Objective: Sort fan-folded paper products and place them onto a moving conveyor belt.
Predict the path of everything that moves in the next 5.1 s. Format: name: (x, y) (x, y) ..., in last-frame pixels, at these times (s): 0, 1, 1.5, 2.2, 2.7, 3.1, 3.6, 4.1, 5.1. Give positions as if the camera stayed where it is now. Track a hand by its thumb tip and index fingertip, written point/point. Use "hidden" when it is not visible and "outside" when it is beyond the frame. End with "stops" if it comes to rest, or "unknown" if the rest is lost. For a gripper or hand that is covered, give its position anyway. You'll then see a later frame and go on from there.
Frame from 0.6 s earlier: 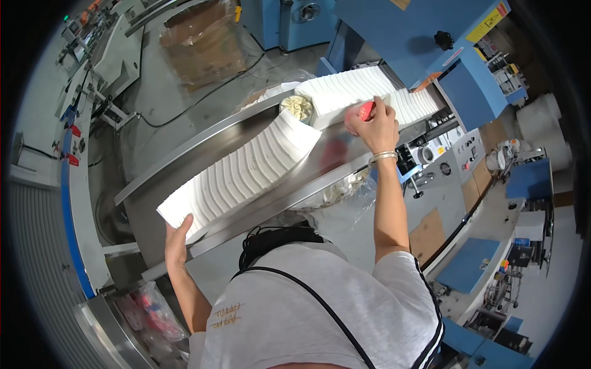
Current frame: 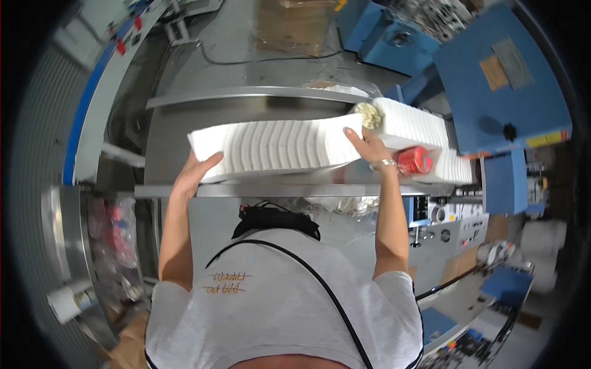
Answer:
long stack of white folded paper: (275, 148) (232, 148) (120, 162) (85, 247) (84, 245) (86, 246) (80, 256) (79, 261) (79, 261)
left hand: (221, 155)/(207, 139) (190, 151)/(189, 139) (106, 184)/(104, 169) (78, 280)/(87, 278) (77, 249)/(84, 244) (73, 215)/(74, 212) (72, 215)/(71, 211) (72, 217)/(64, 220) (72, 221)/(65, 222)
right hand: (349, 132)/(357, 136) (279, 149)/(294, 135) (170, 135)/(179, 109) (62, 222)/(69, 219) (60, 256)/(58, 249) (83, 288)/(85, 294) (73, 198)/(69, 209) (74, 206)/(70, 209) (72, 185)/(74, 183)

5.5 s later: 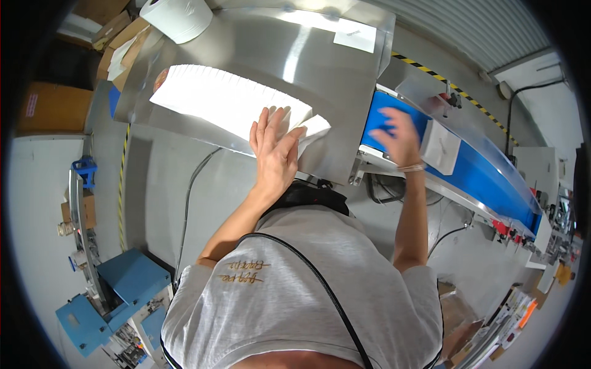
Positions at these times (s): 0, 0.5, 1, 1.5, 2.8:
small white folded paper bundle: (314, 131) (399, 126) (461, 159) stops
small white folded paper bundle: hidden hidden (307, 121) (322, 132) (489, 181)
left hand: (293, 142)/(301, 129) (283, 136)/(288, 120) (285, 137)/(295, 127) (282, 132)/(280, 113) (273, 127)/(278, 116)
right hand: (377, 136)/(386, 113) (413, 126)/(422, 125) (321, 133)/(324, 110) (342, 128)/(344, 120) (390, 124)/(407, 110)

